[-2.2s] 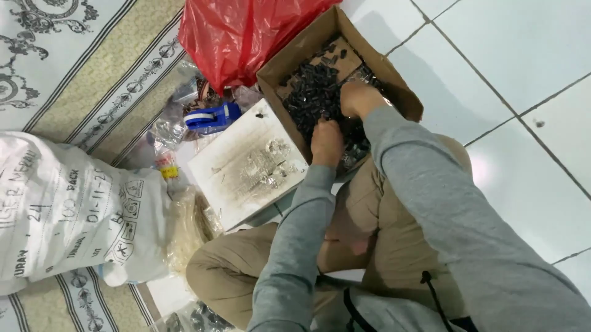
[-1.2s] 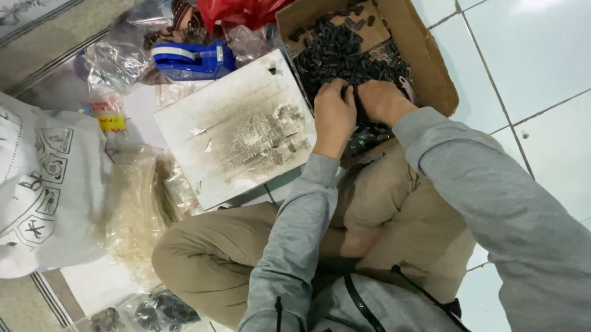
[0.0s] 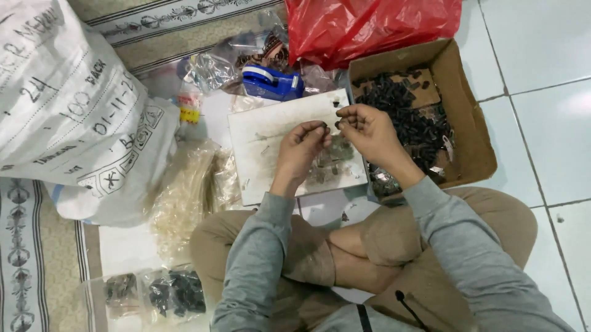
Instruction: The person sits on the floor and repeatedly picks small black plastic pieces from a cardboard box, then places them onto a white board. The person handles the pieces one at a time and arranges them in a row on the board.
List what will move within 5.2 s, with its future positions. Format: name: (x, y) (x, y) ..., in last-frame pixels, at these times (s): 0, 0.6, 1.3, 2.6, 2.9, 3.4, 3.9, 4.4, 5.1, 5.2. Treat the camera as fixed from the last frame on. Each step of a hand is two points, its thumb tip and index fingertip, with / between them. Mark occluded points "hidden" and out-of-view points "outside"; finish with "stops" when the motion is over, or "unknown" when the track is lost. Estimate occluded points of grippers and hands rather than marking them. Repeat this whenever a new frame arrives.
small black plastic piece: (324, 126) (331, 123) (330, 125) (328, 126) (324, 120) (326, 108) (330, 101) (328, 103) (326, 112) (326, 112)
left hand: (321, 130)/(323, 124) (326, 125)/(327, 120) (321, 126)/(322, 119) (324, 130)/(325, 120) (321, 126)/(322, 118) (329, 114)/(325, 107) (326, 115)/(321, 105) (326, 107)/(325, 102) (323, 119)/(324, 106) (323, 118)/(324, 108)
right hand: (343, 125)/(338, 111) (338, 122)/(334, 115) (335, 130)/(330, 119) (332, 129)/(332, 124) (325, 126)/(323, 120) (333, 137)/(332, 118) (331, 138)/(330, 117) (339, 124)/(338, 116) (332, 114)/(332, 112) (332, 113)/(331, 111)

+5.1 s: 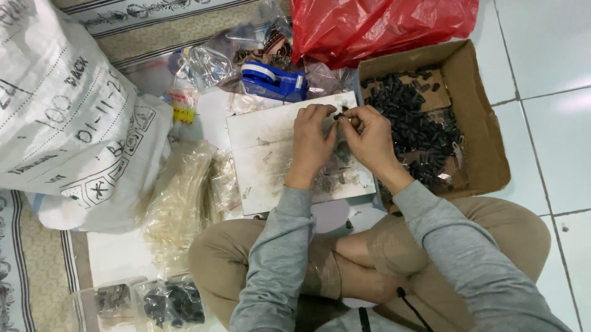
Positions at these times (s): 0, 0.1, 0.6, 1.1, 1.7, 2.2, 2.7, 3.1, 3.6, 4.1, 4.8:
left hand: (334, 124)/(336, 111) (334, 124)/(335, 113) (333, 117)/(331, 110) (332, 116)/(329, 109) (327, 113)/(323, 103) (396, 155)/(405, 151) (393, 161)/(393, 160) (397, 161)/(400, 152) (406, 153)/(413, 148) (385, 158)/(396, 164) (390, 155)/(395, 156)
right hand: (345, 120)/(345, 117) (345, 118)/(343, 116) (338, 132)/(339, 126) (338, 132)/(339, 128) (345, 131)/(344, 126) (426, 163)/(425, 152) (433, 162)/(429, 161) (430, 155)/(426, 159) (439, 155)/(444, 161) (423, 174)/(414, 168) (416, 151)/(414, 155)

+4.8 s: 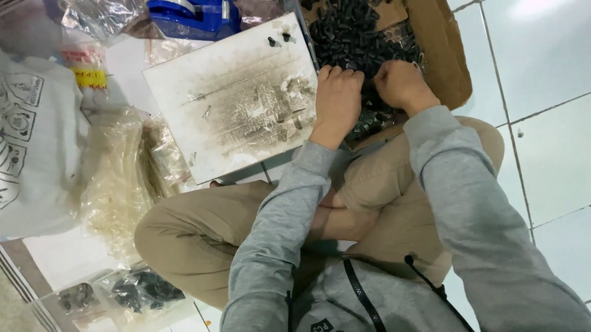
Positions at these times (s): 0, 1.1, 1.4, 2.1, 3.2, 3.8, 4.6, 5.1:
small black plastic piece: hidden hidden hidden (320, 147) (285, 177) (273, 90) (276, 80) (277, 83)
left hand: (354, 84)/(359, 85) (360, 83)/(362, 82) (367, 87)/(370, 76) (317, 148)/(318, 132) (286, 177)/(285, 162) (273, 96)/(273, 85) (279, 84)/(278, 74) (276, 85)/(274, 76)
right hand: (381, 77)/(379, 82) (384, 72)/(382, 64) (390, 66)/(387, 57) (352, 137)/(350, 121) (321, 195)/(312, 189) (305, 82)/(304, 72) (288, 75)/(285, 70) (289, 78)/(282, 78)

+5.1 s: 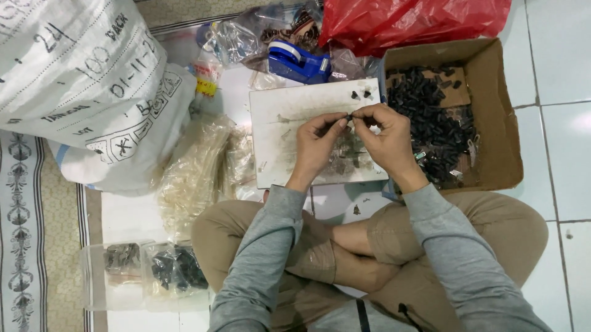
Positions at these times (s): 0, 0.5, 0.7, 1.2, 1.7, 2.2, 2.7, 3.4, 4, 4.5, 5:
small black plastic piece: (348, 117) (347, 116) (344, 115) (347, 118) (342, 113) (342, 96) (340, 96) stops
left hand: (345, 120)/(345, 113) (342, 117)/(344, 111) (339, 117)/(340, 109) (340, 119)/(342, 112) (339, 120)/(342, 110) (343, 101)/(342, 95) (342, 103)/(338, 93) (373, 141)/(374, 130) (398, 166)/(398, 161) (413, 143)/(413, 117) (415, 132)/(420, 124)
right hand: (358, 116)/(353, 114) (357, 120)/(356, 108) (356, 119)/(354, 109) (347, 123)/(349, 113) (348, 123)/(348, 114) (347, 131)/(348, 104) (347, 133)/(346, 103) (415, 124)/(415, 117) (419, 124)/(414, 128) (417, 121)/(417, 123) (430, 131)/(429, 133)

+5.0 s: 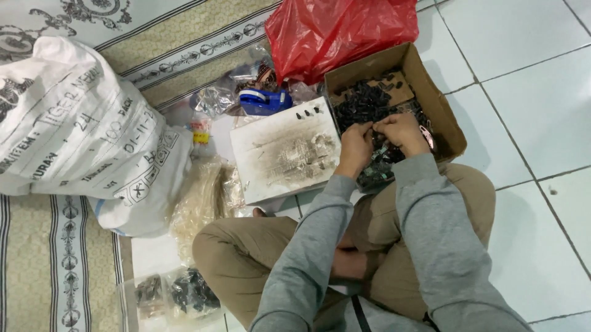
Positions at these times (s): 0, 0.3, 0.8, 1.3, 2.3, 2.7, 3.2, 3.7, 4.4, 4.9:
small black plastic piece: hidden hidden (292, 136) (293, 135) (299, 141) (293, 136) (295, 137) (288, 121) (288, 121) (296, 122)
left hand: (368, 130)/(371, 122) (366, 133)/(369, 129) (286, 140)/(291, 136) (286, 138)/(290, 133) (289, 140)/(291, 135) (287, 138)/(290, 134) (290, 142)/(289, 134) (286, 124)/(283, 118) (288, 125)/(284, 119) (297, 148)/(290, 136)
right hand: (378, 125)/(380, 127) (374, 123)/(374, 124) (320, 130)/(319, 126) (296, 131)/(294, 132) (301, 138)/(298, 141) (291, 136)/(290, 131) (295, 139)/(294, 136) (293, 145)/(291, 122) (295, 147)/(291, 123) (306, 160)/(303, 145)

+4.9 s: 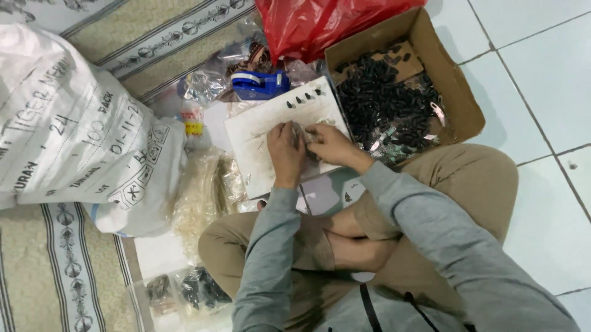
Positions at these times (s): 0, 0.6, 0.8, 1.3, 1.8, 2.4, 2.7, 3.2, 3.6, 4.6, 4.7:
small black plastic piece: hidden hidden hidden hidden hidden (355, 111) (305, 139) (315, 131) stops
left hand: (300, 134)/(291, 122) (367, 113)/(367, 111) (359, 109)/(362, 107) (385, 107)/(386, 110) (397, 113)/(400, 113) (351, 112)/(354, 111) (303, 143)/(305, 136) (312, 134)/(312, 126) (309, 135)/(310, 127) stops
right hand: (310, 147)/(306, 130) (403, 121)/(406, 122) (390, 115)/(392, 119) (397, 105)/(395, 110) (412, 111)/(411, 116) (383, 98)/(378, 98) (330, 131)/(327, 128) (323, 128)/(319, 128) (320, 129)/(318, 128) (321, 129)/(319, 125) (313, 134)/(315, 126)

